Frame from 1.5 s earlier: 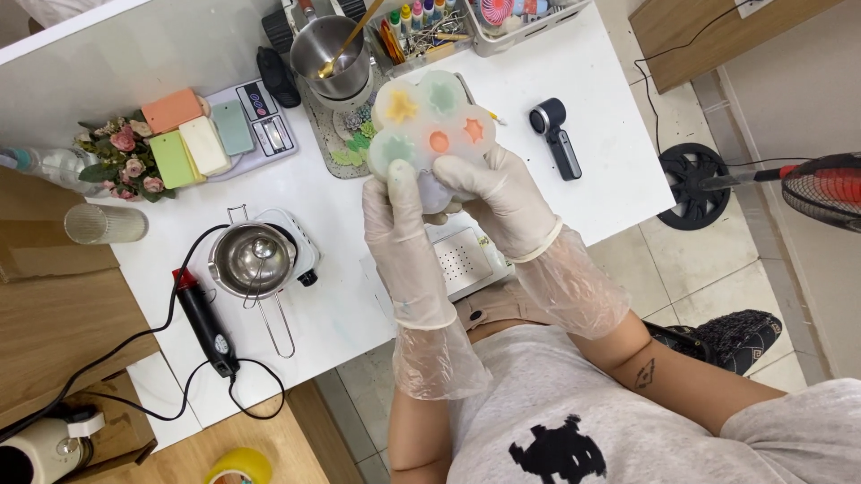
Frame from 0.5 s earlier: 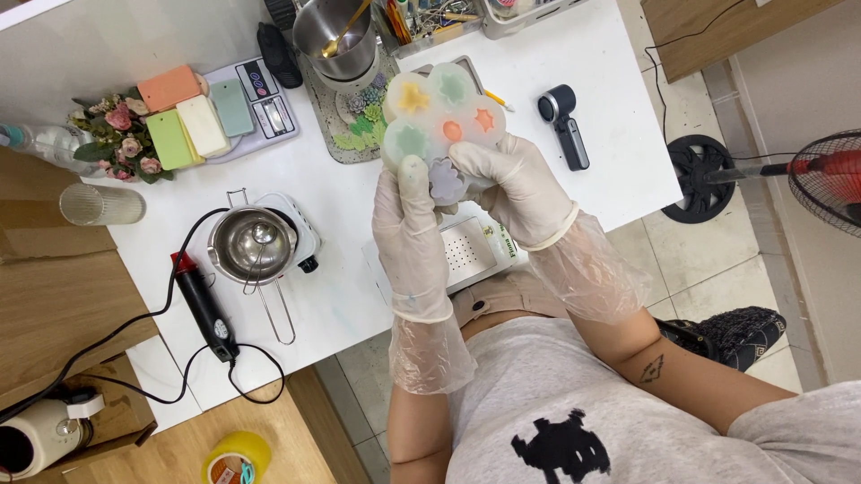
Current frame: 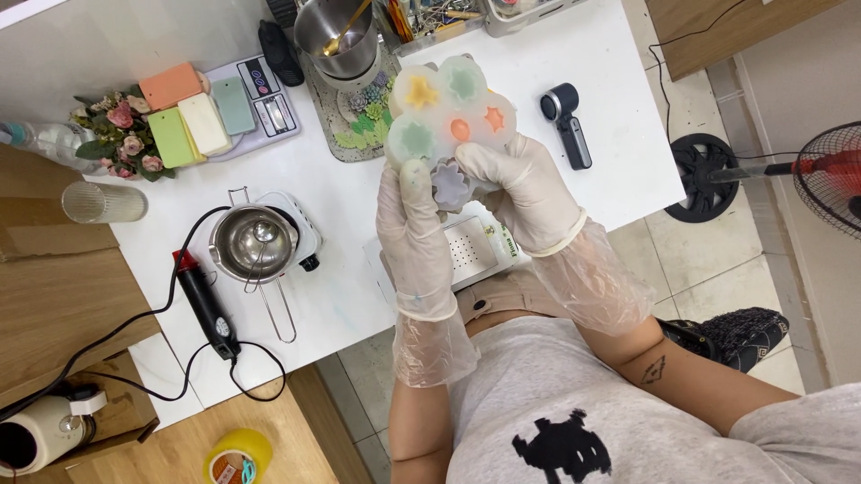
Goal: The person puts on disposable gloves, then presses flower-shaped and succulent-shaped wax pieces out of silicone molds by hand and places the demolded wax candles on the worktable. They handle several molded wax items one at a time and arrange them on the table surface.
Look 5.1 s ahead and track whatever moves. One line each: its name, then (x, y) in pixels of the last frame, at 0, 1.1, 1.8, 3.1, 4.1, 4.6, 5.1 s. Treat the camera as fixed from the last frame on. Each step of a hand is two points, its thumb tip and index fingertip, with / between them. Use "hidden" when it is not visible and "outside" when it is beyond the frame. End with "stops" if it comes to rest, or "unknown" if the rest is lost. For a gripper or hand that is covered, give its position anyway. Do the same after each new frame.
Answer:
translucent flower-shaped multi-cavity silicone mold: (451, 126) (450, 126) (451, 121) (479, 103) (488, 95) (486, 96) (530, 89)
small purple wax succulent: (451, 186) (447, 191) (456, 184) (443, 190) (450, 194) (431, 195) (381, 203)
left hand: (415, 172)/(411, 135) (407, 175)/(412, 142) (418, 174)/(428, 149) (421, 162)/(418, 155) (410, 162)/(447, 137) (390, 168)/(421, 143) (401, 219)/(379, 159)
right hand: (469, 151)/(456, 142) (468, 153)/(452, 136) (473, 148)/(459, 137) (469, 151)/(515, 97) (501, 116)/(500, 86) (501, 115)/(498, 88) (543, 104)/(537, 84)

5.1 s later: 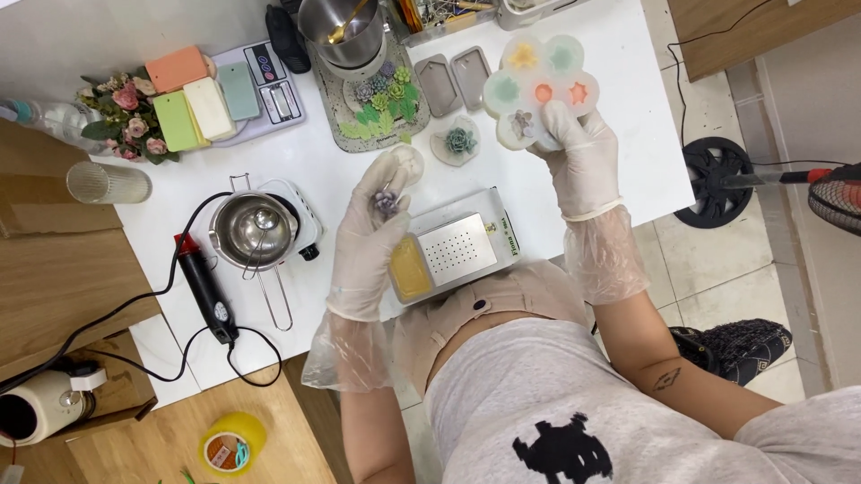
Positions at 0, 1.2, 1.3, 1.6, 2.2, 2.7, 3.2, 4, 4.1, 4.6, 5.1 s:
translucent flower-shaped multi-cavity silicone mold: (541, 91) (522, 166) (522, 166) (522, 166) (522, 166) (522, 166) (521, 169) (523, 152) (524, 150) (450, 218) (408, 208)
small purple wax succulent: (386, 203) (434, 221) (447, 220) (464, 213) (441, 103) stops
left hand: (406, 219)/(385, 157) (448, 232)/(425, 179) (462, 229)/(436, 180) (468, 226)/(441, 169) (438, 257)/(394, 217) (434, 268)/(393, 231) (471, 251)/(450, 211) (408, 238)/(411, 216) (382, 227)/(401, 209) (394, 200)/(443, 181) (368, 223)/(388, 179)
right hand: (553, 107)/(548, 87) (542, 169)/(565, 179) (522, 171)/(527, 147) (473, 233)/(459, 197) (440, 116)/(435, 95) (482, 113)/(480, 90) (532, 158)/(527, 173) (532, 135)/(540, 144) (534, 124)/(541, 132) (436, 183)/(447, 165) (443, 205)/(444, 170)

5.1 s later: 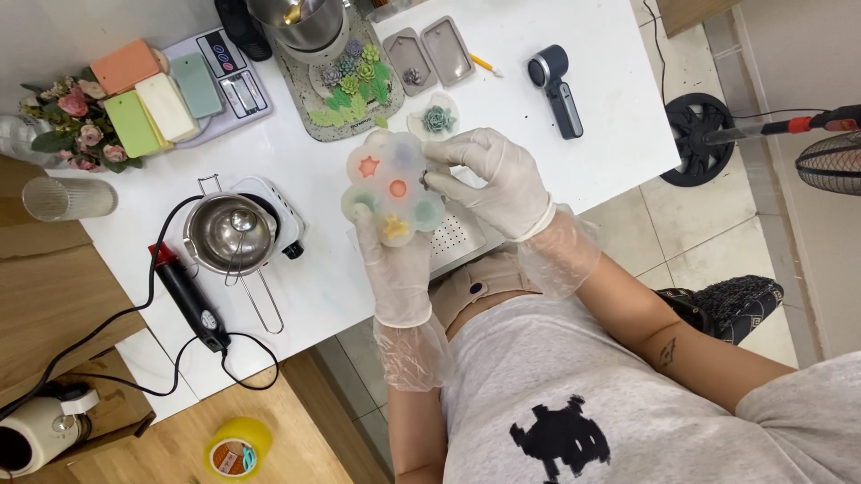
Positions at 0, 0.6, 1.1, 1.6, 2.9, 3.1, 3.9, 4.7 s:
translucent flower-shaped multi-cavity silicone mold: (394, 188) (399, 180) (412, 136) (384, 106) (371, 188) (360, 206) (495, 230) (446, 228)
left hand: (354, 209)/(372, 162) (369, 206)/(386, 167) (390, 179)/(392, 159) (357, 147)/(364, 136) (350, 226)/(358, 199) (323, 262)/(338, 215) (468, 233)/(464, 206) (424, 233)/(419, 226)
right hand: (430, 184)/(430, 147) (446, 167)/(438, 151) (435, 167)/(430, 143) (441, 83)/(440, 72) (433, 70)/(430, 56) (438, 88)/(425, 102) (491, 189)/(464, 181) (501, 66)/(503, 38)

